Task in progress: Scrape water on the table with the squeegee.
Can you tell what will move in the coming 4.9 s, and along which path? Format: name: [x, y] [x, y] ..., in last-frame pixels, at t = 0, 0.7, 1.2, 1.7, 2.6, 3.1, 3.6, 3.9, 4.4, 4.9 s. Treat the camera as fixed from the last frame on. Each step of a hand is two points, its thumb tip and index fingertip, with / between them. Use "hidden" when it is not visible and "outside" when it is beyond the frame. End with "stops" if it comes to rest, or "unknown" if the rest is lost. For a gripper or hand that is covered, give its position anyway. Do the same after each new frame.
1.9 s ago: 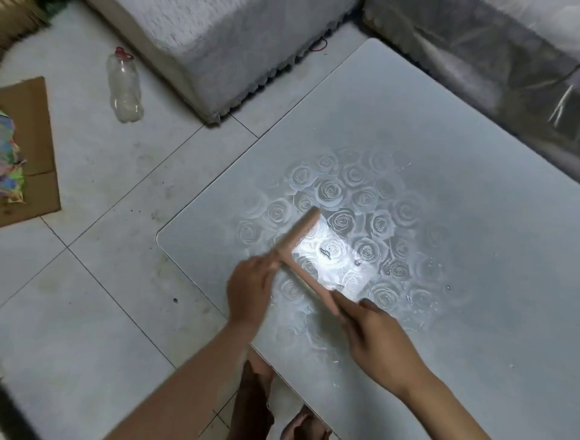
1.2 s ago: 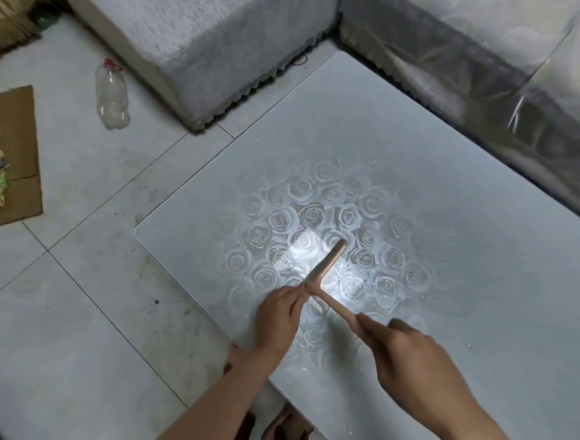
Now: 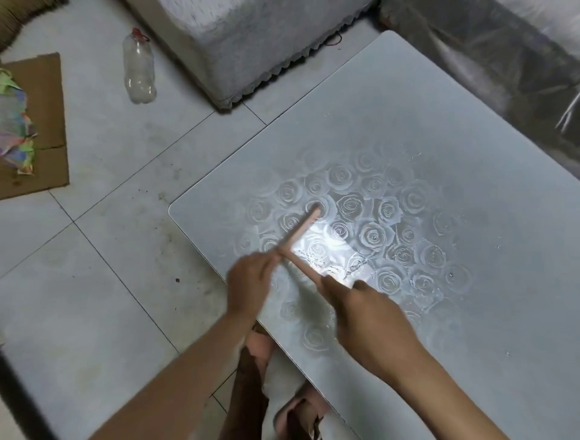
pink squeegee: [285, 251] [289, 287] [290, 283] [353, 247] [296, 129] [293, 96] [318, 80] [312, 72] [341, 72] [384, 67]
left hand: [273, 260]/[274, 259] [287, 299]/[287, 298] [277, 291]/[275, 290] [280, 259]/[285, 244] [238, 146]/[245, 150] [240, 131]/[250, 138] [249, 124]/[263, 117] [271, 121]/[286, 104] [295, 110]/[309, 88] [320, 109]/[336, 91]
right hand: [339, 302]/[320, 284] [357, 343]/[332, 314] [356, 333]/[331, 304] [396, 278]/[381, 260] [324, 150]/[298, 120] [321, 103]/[294, 84] [349, 81]/[319, 70] [358, 79]/[336, 77] [382, 80]/[371, 83] [429, 75]/[415, 82]

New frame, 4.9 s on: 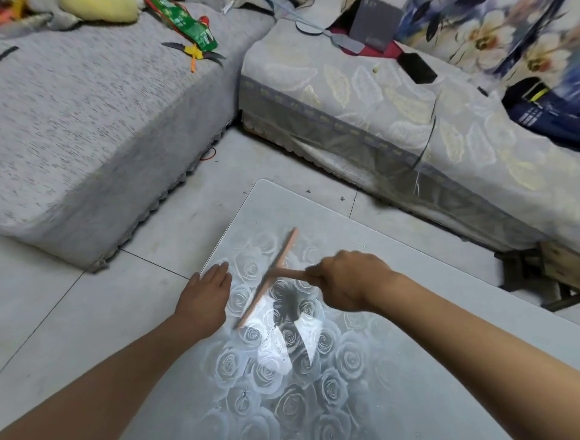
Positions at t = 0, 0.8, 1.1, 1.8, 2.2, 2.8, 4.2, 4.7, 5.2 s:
pink squeegee: [275, 272] [252, 228] [268, 239] [274, 204] [359, 265] [385, 237] [298, 294] [410, 430] [393, 392]
left hand: [219, 297]/[230, 265] [212, 262]/[225, 241] [205, 265]/[207, 241] [228, 262]/[234, 237] [237, 261]/[239, 234] [282, 290]/[290, 259] [280, 295]/[283, 291] [385, 433]/[386, 418] [372, 394]/[370, 387]
right hand: [325, 281]/[313, 276] [290, 225]/[276, 222] [297, 233]/[291, 230] [314, 200]/[308, 199] [397, 257]/[382, 262] [404, 242]/[417, 256] [340, 351]/[328, 324] outside outside

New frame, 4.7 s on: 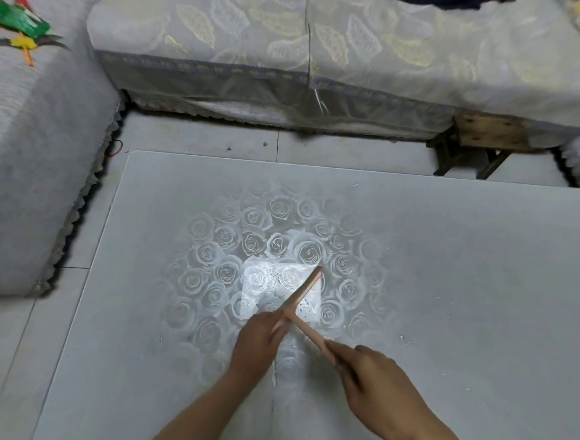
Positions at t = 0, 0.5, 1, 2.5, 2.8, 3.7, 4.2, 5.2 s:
pink squeegee: [289, 312] [274, 290] [294, 251] outside outside outside outside [379, 388]
left hand: [282, 324]/[286, 313] [268, 298]/[270, 294] [281, 249]/[280, 245] [391, 386]/[388, 351] [378, 416]/[371, 387] outside/[366, 403] outside/[355, 396] [258, 436]/[243, 414]
right hand: [334, 360]/[313, 330] [323, 340]/[309, 326] [333, 280]/[322, 274] outside outside outside outside [447, 419]/[420, 397]

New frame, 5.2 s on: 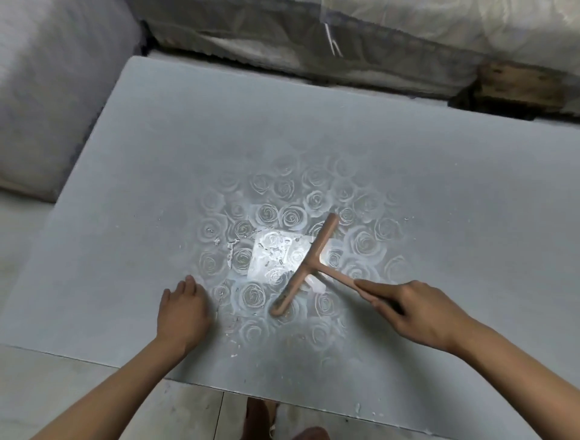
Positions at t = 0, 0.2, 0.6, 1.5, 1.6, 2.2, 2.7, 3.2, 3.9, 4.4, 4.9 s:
pink squeegee: [314, 263] [360, 266] [263, 263] outside outside outside [571, 347] [499, 321] [486, 304] [432, 289] [489, 308]
left hand: [204, 301]/[197, 286] [200, 304]/[197, 290] [201, 301]/[195, 274] [401, 345]/[390, 311] [412, 354]/[399, 322] [435, 374]/[414, 339] [403, 347]/[393, 315] [356, 334]/[341, 297] [322, 317]/[320, 289] [305, 320]/[296, 295] [364, 335]/[348, 301]
right hand: [372, 295]/[350, 274] [442, 296]/[415, 274] [327, 285]/[304, 266] outside outside outside outside outside/[579, 362] [548, 345]/[532, 326] [498, 322]/[492, 317] outside

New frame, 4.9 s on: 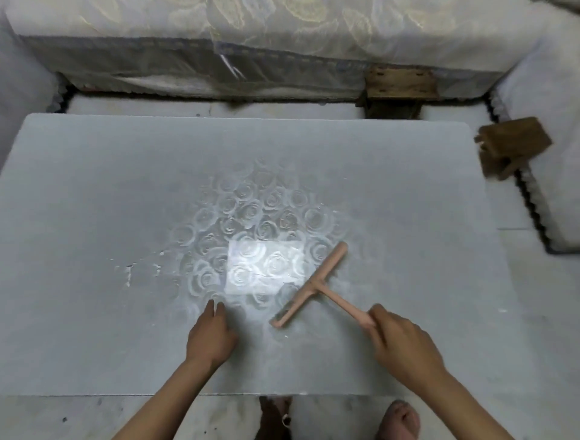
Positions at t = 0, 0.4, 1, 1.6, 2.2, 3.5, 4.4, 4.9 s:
pink squeegee: [317, 284] [525, 378] [552, 347] [539, 326] [427, 284] [246, 268] [239, 363] [193, 373]
left hand: [231, 324]/[226, 298] [359, 348]/[347, 314] [382, 354]/[372, 329] [372, 346]/[375, 319] [319, 327]/[301, 302] [256, 370]/[231, 360] [238, 428]/[227, 421] outside
right hand: [375, 326]/[380, 327] outside outside outside/[577, 340] [483, 315]/[462, 300] [288, 262]/[286, 265] [283, 364]/[262, 357] [237, 380]/[229, 373]

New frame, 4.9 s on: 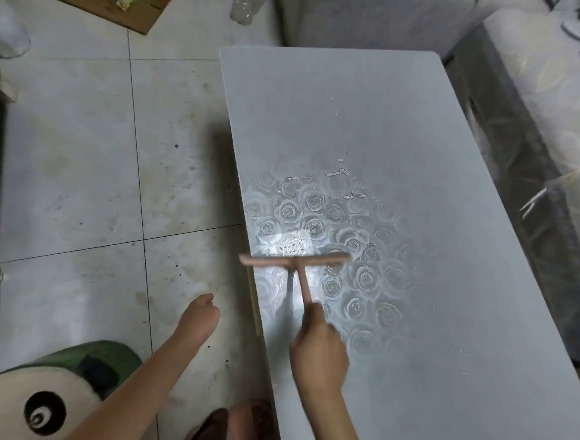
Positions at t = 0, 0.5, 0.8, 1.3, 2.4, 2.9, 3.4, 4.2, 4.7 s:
pink squeegee: [299, 263] [301, 242] [321, 210] [414, 420] outside outside outside [413, 381] [387, 302]
left hand: [209, 311]/[207, 294] [213, 297]/[218, 274] [223, 301]/[227, 275] [310, 386]/[312, 350] outside outside outside [309, 414]/[262, 404] [326, 402]/[259, 392]
right hand: [307, 313]/[304, 300] [313, 279]/[310, 276] [335, 248]/[331, 249] outside outside outside outside [446, 433]/[437, 428] [414, 338]/[405, 327]

